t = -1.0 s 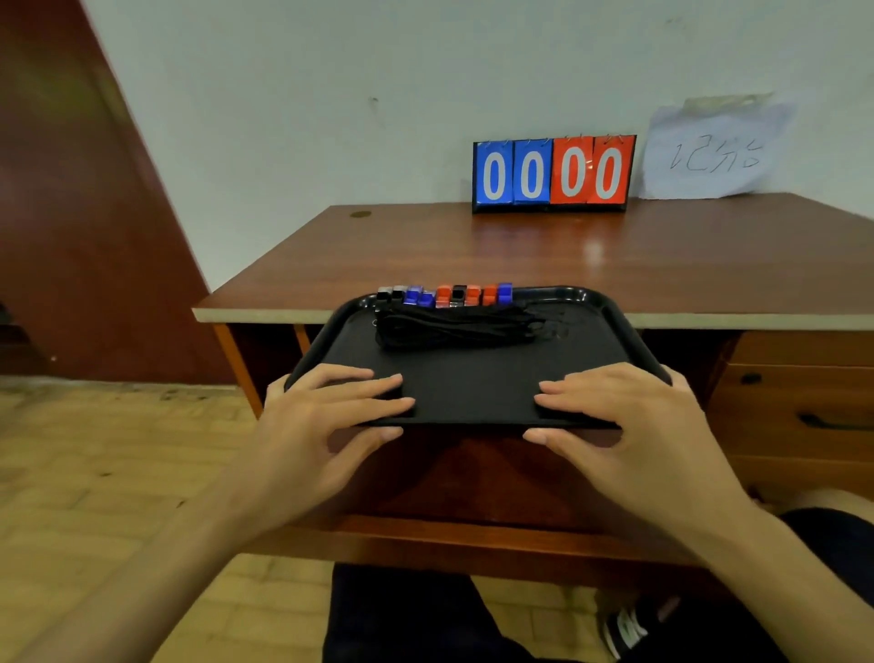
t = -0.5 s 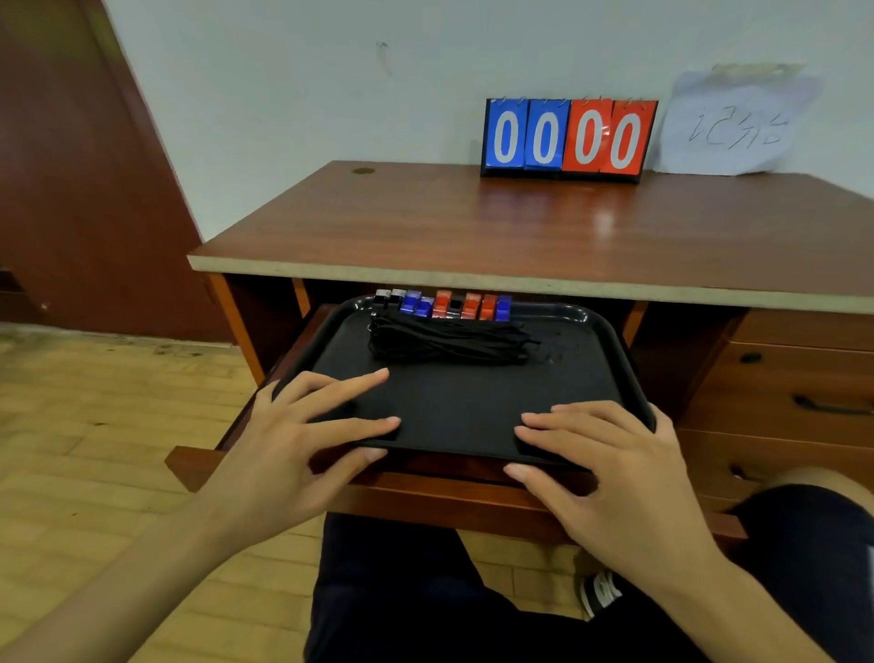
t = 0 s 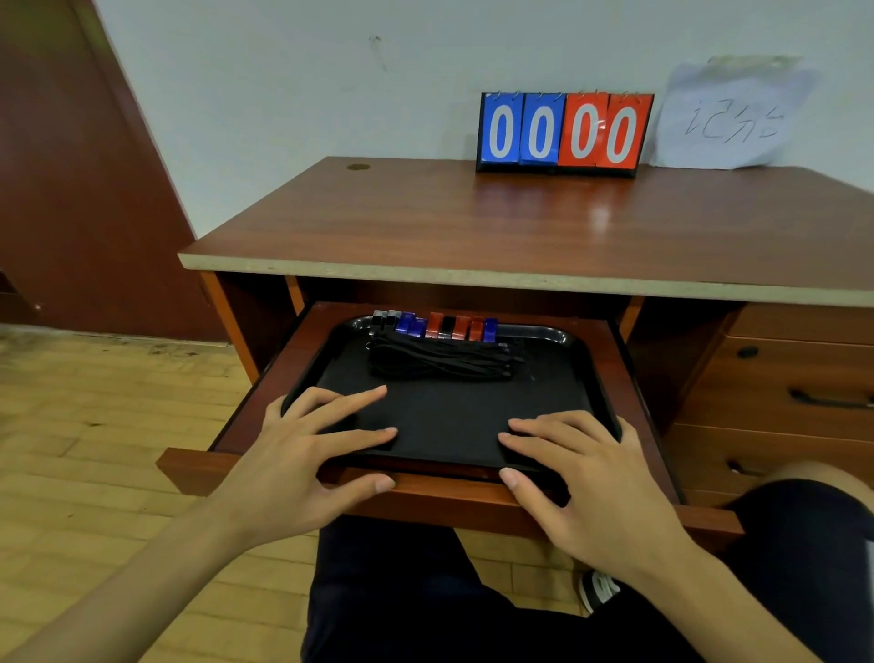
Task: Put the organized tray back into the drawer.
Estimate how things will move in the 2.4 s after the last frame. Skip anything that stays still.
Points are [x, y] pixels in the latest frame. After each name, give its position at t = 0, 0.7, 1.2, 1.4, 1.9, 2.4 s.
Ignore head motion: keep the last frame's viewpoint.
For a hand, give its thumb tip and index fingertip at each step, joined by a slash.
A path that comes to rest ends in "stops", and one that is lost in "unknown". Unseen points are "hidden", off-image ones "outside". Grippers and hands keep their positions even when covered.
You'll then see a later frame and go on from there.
black tray with whistles: [448, 392] [467, 357] [468, 311] [468, 304] hidden hidden
wooden pull-out drawer: [444, 485] [453, 431] [465, 350] [469, 332] [471, 307] [495, 293]
left hand: [391, 484]/[399, 431] [411, 444]/[410, 348] [421, 380]/[439, 268] [424, 359]/[442, 259] [425, 318]/[444, 259] [477, 220]/[473, 225]
right hand: [509, 470]/[503, 436] [487, 436]/[495, 372] [497, 367]/[509, 274] [513, 351]/[519, 264] [529, 324]/[526, 262] [530, 235]/[535, 250]

